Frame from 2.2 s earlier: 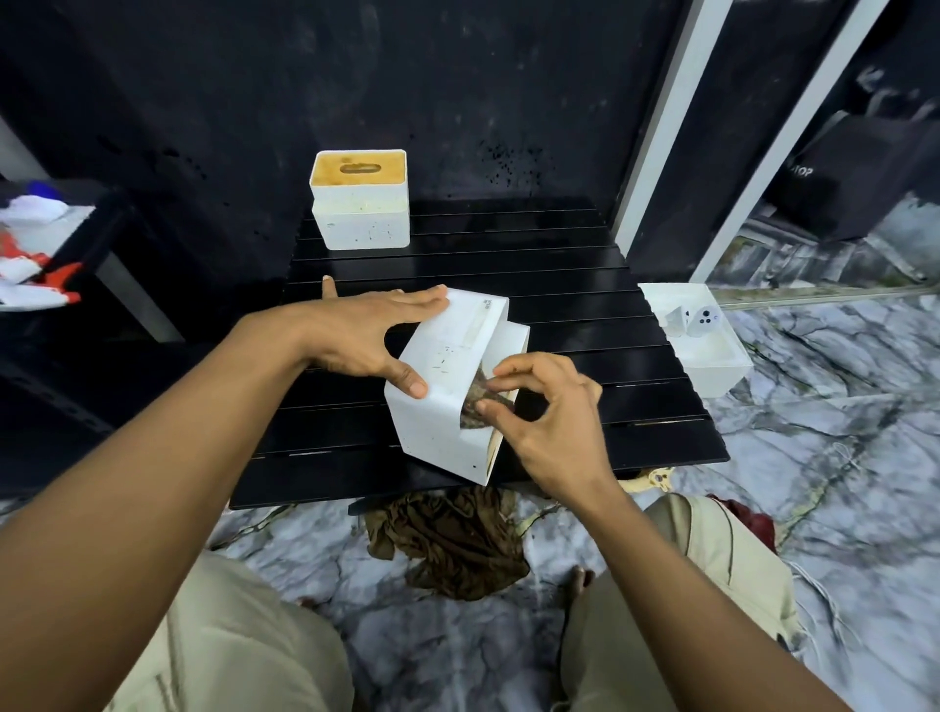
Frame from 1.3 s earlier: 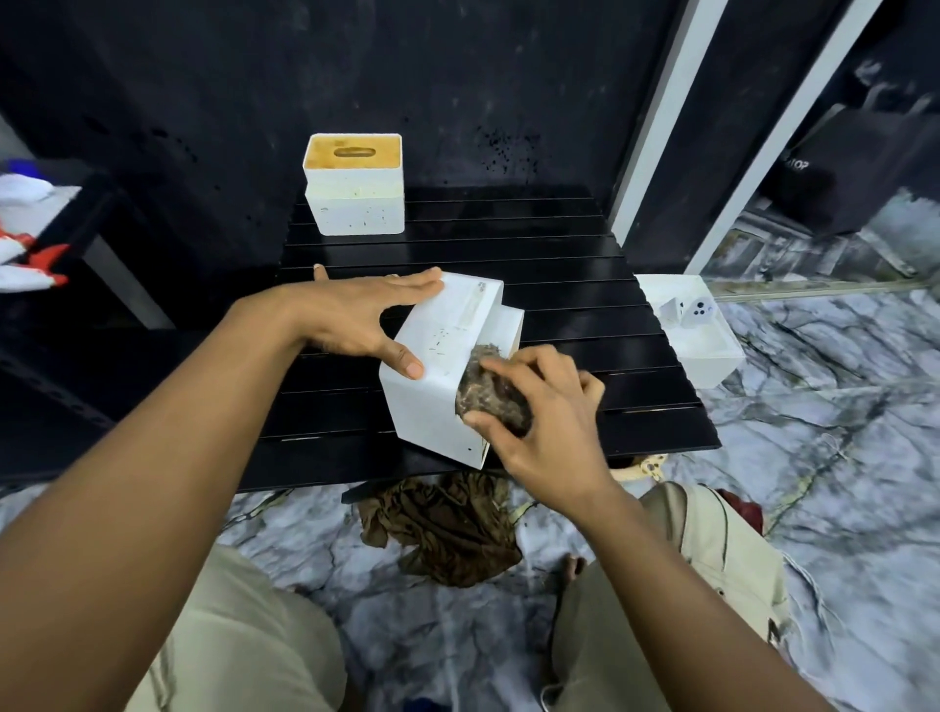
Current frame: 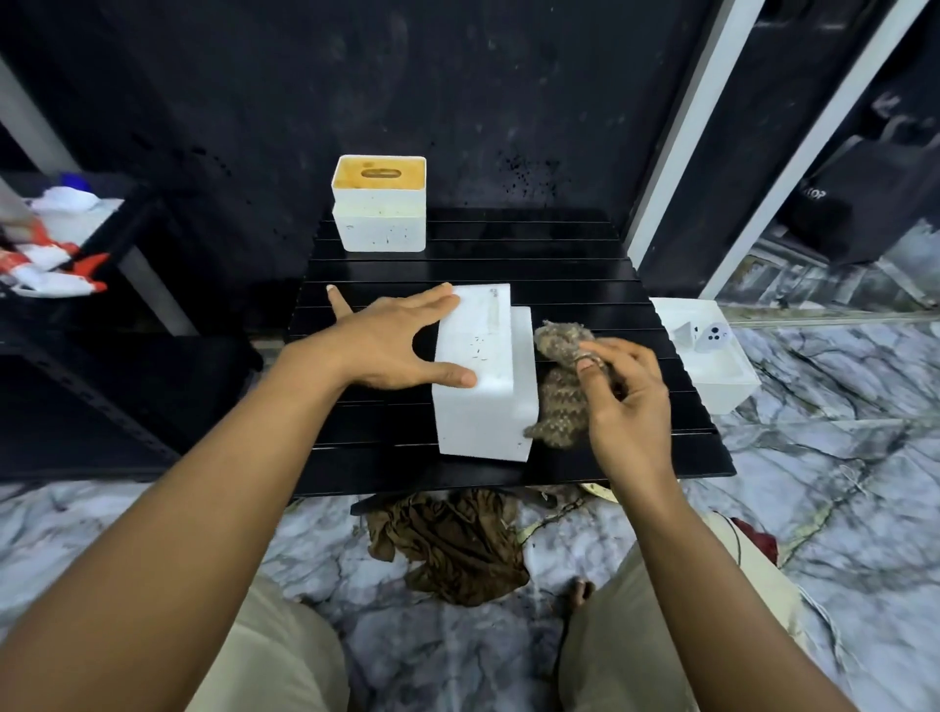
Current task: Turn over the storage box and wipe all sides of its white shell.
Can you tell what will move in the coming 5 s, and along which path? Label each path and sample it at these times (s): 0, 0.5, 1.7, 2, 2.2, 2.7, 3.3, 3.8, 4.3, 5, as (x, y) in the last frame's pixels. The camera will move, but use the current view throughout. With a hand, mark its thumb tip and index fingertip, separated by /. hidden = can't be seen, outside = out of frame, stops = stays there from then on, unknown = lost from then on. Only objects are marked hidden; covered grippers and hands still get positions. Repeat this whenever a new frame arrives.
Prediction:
white storage box with wooden lid: (483, 373) (491, 351) (487, 357) (500, 360) (492, 362) (492, 355) (471, 374) (473, 373) (480, 374) (471, 382)
small brown-grey wiping cloth: (562, 382) (521, 398) (568, 363) (559, 415) (550, 421) (454, 341) (511, 306) (520, 309) (515, 309) (490, 299)
left hand: (476, 375)/(456, 292) (502, 351)/(501, 308) (485, 345)/(494, 312) (466, 380)/(536, 307) (479, 363)/(561, 311) (470, 402)/(434, 314) (454, 423)/(412, 338) (450, 419)/(410, 332) (454, 419)/(415, 331) (441, 418)/(409, 328)
right hand: (582, 360)/(571, 344) (495, 424)/(540, 372) (573, 386)/(556, 361) (570, 406)/(562, 377) (561, 433)/(552, 384) (465, 351)/(462, 294) (502, 317)/(498, 293) (509, 307)/(506, 283) (507, 320)/(507, 294) (474, 340)/(458, 313)

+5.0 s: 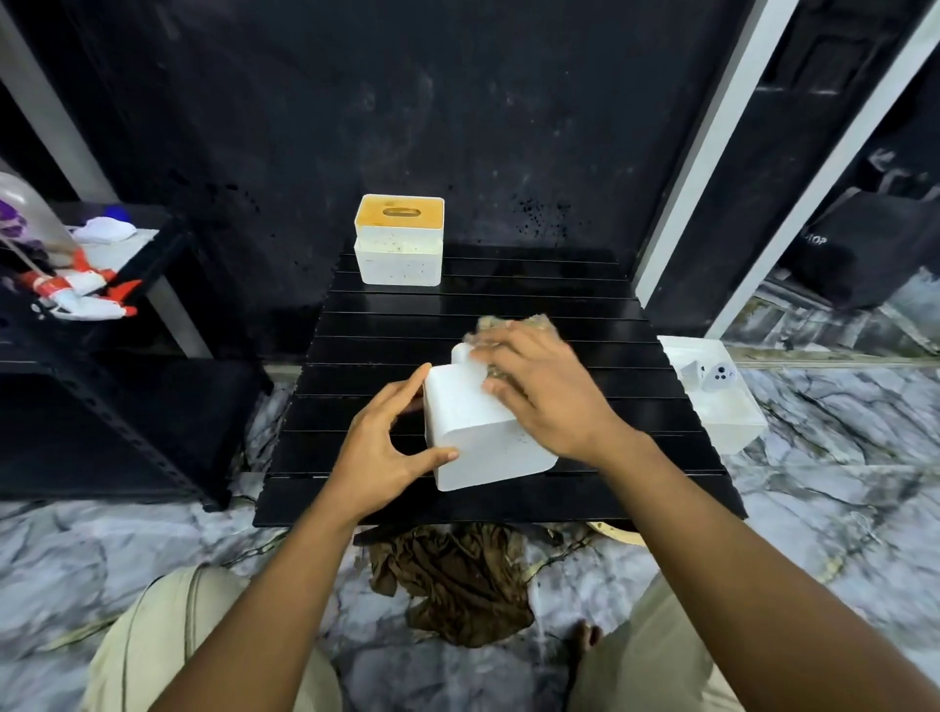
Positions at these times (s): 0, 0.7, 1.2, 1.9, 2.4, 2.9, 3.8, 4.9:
white storage box with wooden lid: (486, 417) (498, 417) (529, 411) (510, 418) (523, 413) (524, 411) (525, 419) (514, 414)
small brown-grey wiping cloth: (507, 338) (595, 388) (498, 374) (534, 355) (492, 400) (485, 392) (573, 389) (556, 371)
left hand: (456, 452)/(428, 363) (544, 422)/(573, 309) (510, 462)/(452, 355) (498, 464)/(441, 354) (494, 462)/(450, 353) (495, 460)/(431, 354) (500, 468)/(468, 354) (515, 457)/(481, 340)
right hand: (491, 376)/(476, 350) (603, 360)/(597, 345) (484, 404)/(474, 361) (506, 400)/(485, 354) (501, 442)/(456, 412) (482, 426)/(453, 409) (568, 397)/(568, 357) (541, 381)/(550, 330)

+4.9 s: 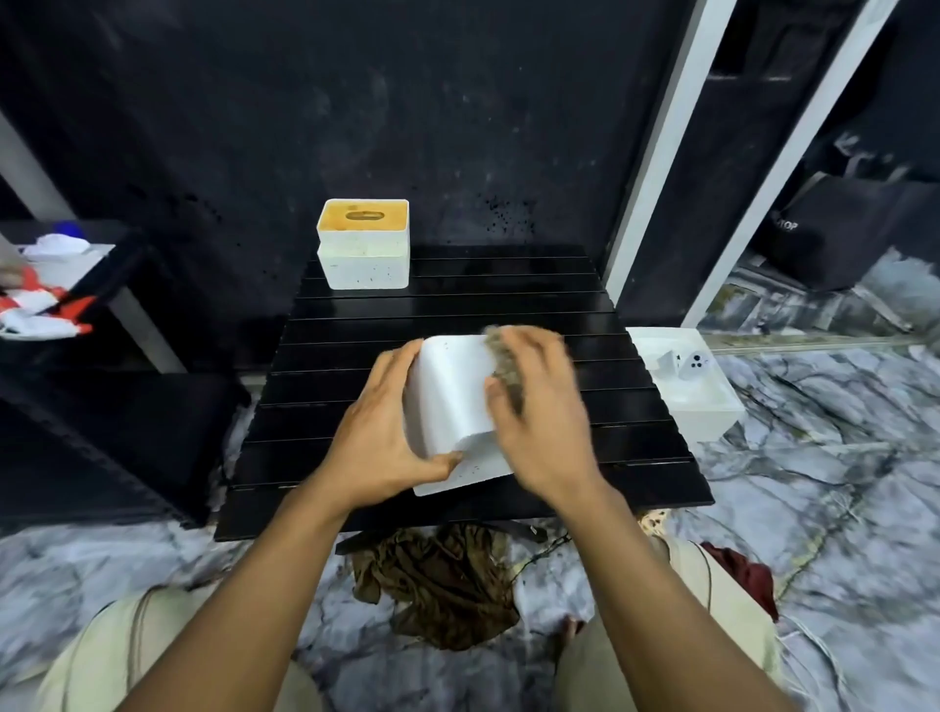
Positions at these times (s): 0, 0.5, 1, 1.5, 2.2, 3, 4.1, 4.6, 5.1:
white storage box with wooden lid: (466, 411) (461, 424) (464, 419) (439, 421) (459, 417) (457, 416) (445, 404) stops
small brown-grey wiping cloth: (505, 366) (428, 339) (373, 382) (455, 353) (431, 401) (459, 385) (427, 373) (438, 383) (534, 405)
left hand: (467, 455)/(431, 339) (447, 477)/(402, 377) (443, 479)/(400, 376) (443, 457)/(387, 358) (438, 388)/(420, 370) (436, 386)/(413, 361) (420, 373)/(404, 360) (426, 373)/(412, 351) (429, 386)/(405, 351)
right hand: (490, 377)/(498, 325) (417, 383)/(411, 354) (397, 423)/(381, 393) (484, 373)/(482, 340) (424, 434)/(446, 370) (451, 420)/(466, 361) (420, 413)/(426, 349) (430, 428)/(428, 362) (534, 384)/(543, 356)

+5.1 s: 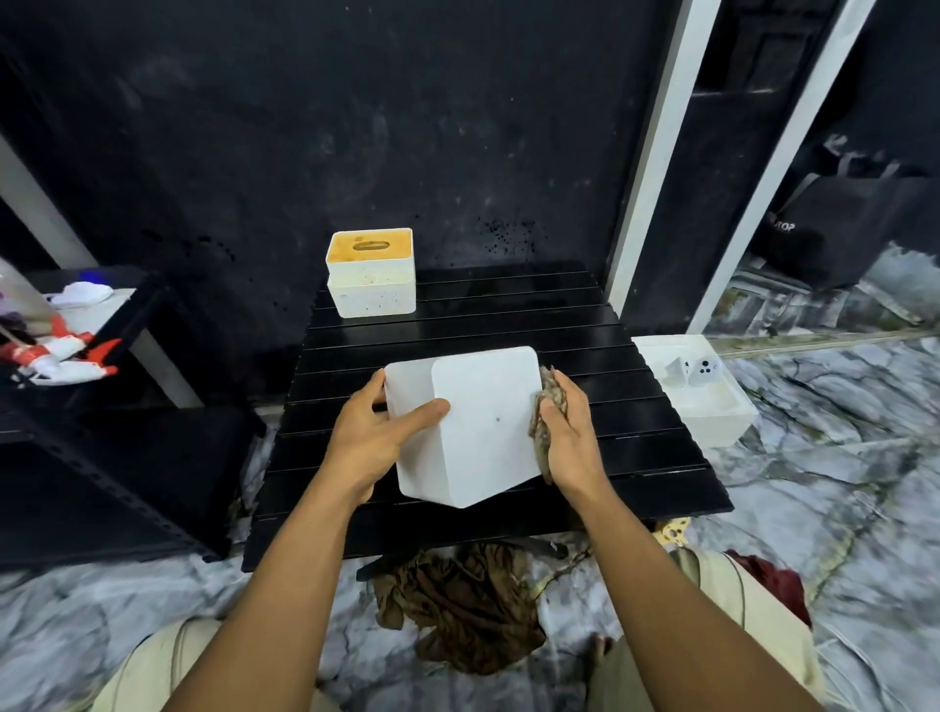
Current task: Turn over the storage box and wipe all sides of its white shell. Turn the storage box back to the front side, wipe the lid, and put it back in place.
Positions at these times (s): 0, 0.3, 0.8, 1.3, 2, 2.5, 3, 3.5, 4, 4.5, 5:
white storage box with wooden lid: (466, 424) (452, 415) (441, 389) (420, 419) (412, 442) (410, 441) (423, 429) (420, 426) (436, 441) stops
small brown-grey wiping cloth: (548, 421) (546, 441) (505, 455) (505, 455) (509, 452) (346, 417) (303, 413) (366, 346) (391, 378) (378, 396) (423, 419)
left hand: (444, 408)/(419, 375) (423, 380)/(370, 360) (434, 406)/(365, 314) (414, 487)/(396, 386) (406, 452)/(348, 386) (413, 483)/(345, 395) (424, 468)/(366, 401) (360, 438)/(368, 403) (351, 397)/(360, 384) (355, 396)/(360, 376) (355, 394)/(364, 377)
right hand: (546, 400)/(552, 372) (548, 427)/(541, 403) (508, 390)/(529, 352) (481, 441)/(500, 395) (523, 474)/(516, 435) (395, 422)/(393, 367) (371, 427)/(362, 384) (422, 353)/(425, 325) (424, 384)/(412, 351) (416, 415)/(394, 392) (480, 418)/(450, 394)

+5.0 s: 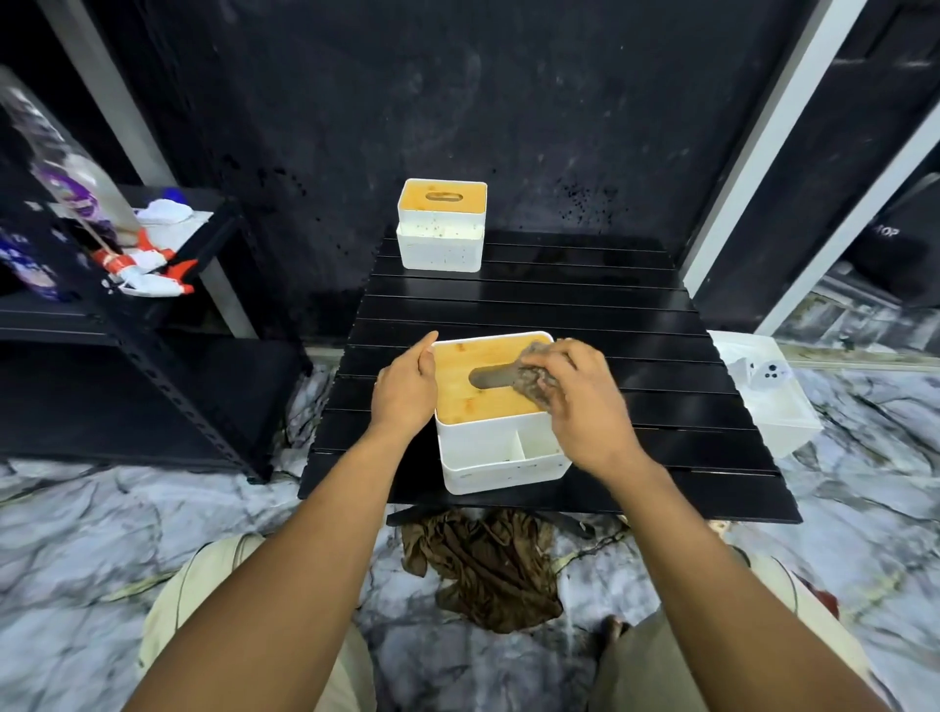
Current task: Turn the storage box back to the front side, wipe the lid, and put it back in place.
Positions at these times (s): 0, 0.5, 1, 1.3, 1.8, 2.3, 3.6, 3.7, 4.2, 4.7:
white storage box with wooden lid: (499, 408) (501, 412) (509, 414) (522, 395) (499, 394) (497, 392) (490, 406) (489, 406) (489, 403) (547, 389)
small brown-grey wiping cloth: (535, 376) (549, 392) (575, 401) (542, 448) (540, 458) (577, 390) (534, 449) (512, 478) (529, 430) (621, 406)
left hand: (423, 346)/(431, 329) (428, 356)/(432, 329) (486, 445)/(500, 387) (507, 435)/(500, 389) (559, 403)/(556, 357) (534, 399)/(553, 360) (508, 453)/(566, 352) (503, 454)/(566, 355) (515, 447)/(564, 348) (594, 409)/(591, 336)
right hand: (550, 388)/(523, 358) (570, 423)/(541, 385) (580, 422)/(600, 380) (548, 469)/(564, 419) (525, 471)/(582, 440) (591, 411)/(605, 371) (544, 460)/(572, 419) (511, 494)/(551, 447) (549, 442)/(560, 402) (586, 433)/(606, 364)

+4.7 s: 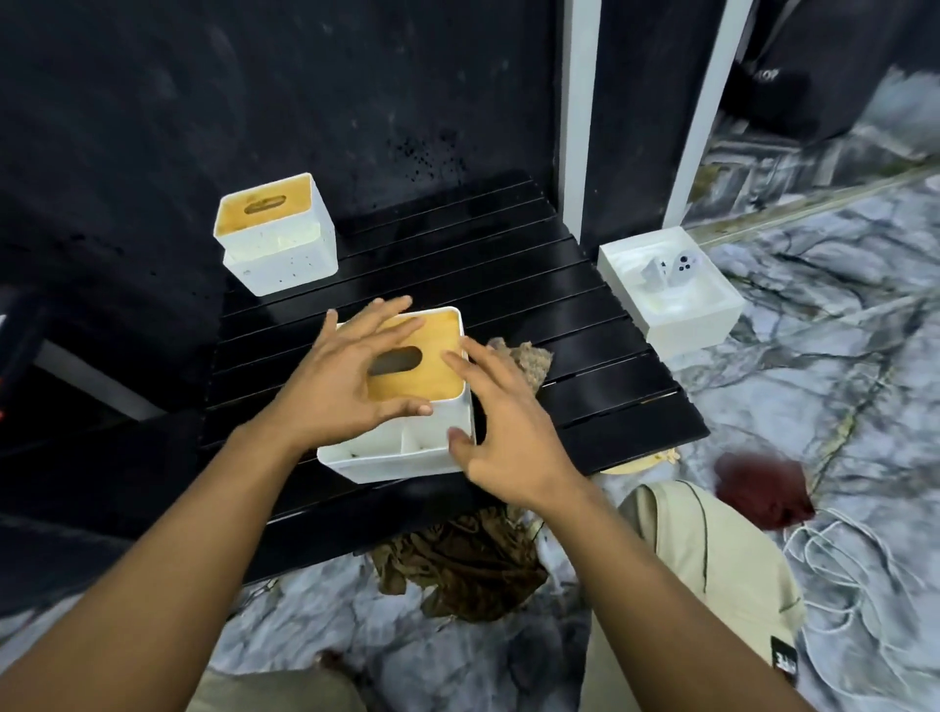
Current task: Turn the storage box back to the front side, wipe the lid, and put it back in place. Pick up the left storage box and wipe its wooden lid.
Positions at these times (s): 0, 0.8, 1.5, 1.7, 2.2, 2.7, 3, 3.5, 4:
white storage box with wooden lid: (401, 393) (433, 234) (451, 179) stops
white storage box with wooden lid: (276, 233) (276, 233) (276, 233) (276, 232) (287, 246) (337, 348) (356, 410) (369, 408) (376, 415)
small brown-grey wiping cloth: (524, 364) (524, 364) (524, 364) (524, 364) (524, 364) (524, 364) (499, 372) (438, 311) (417, 335)
left hand: (433, 409)/(425, 321) (390, 275)/(390, 232) (395, 205)/(398, 151) (288, 205)/(286, 168) (230, 278)/(248, 228) (277, 430)/(295, 362) (302, 466)/(284, 399) (311, 454)/(262, 337) (338, 461)/(242, 350)
right hand: (445, 432)/(445, 349) (464, 249)/(460, 197) (482, 200)/(477, 138) (416, 229)/(397, 183) (316, 270)/(298, 214) (373, 398)/(355, 330) (461, 387)/(446, 327) (393, 352)/(372, 310) (366, 351)/(362, 326)

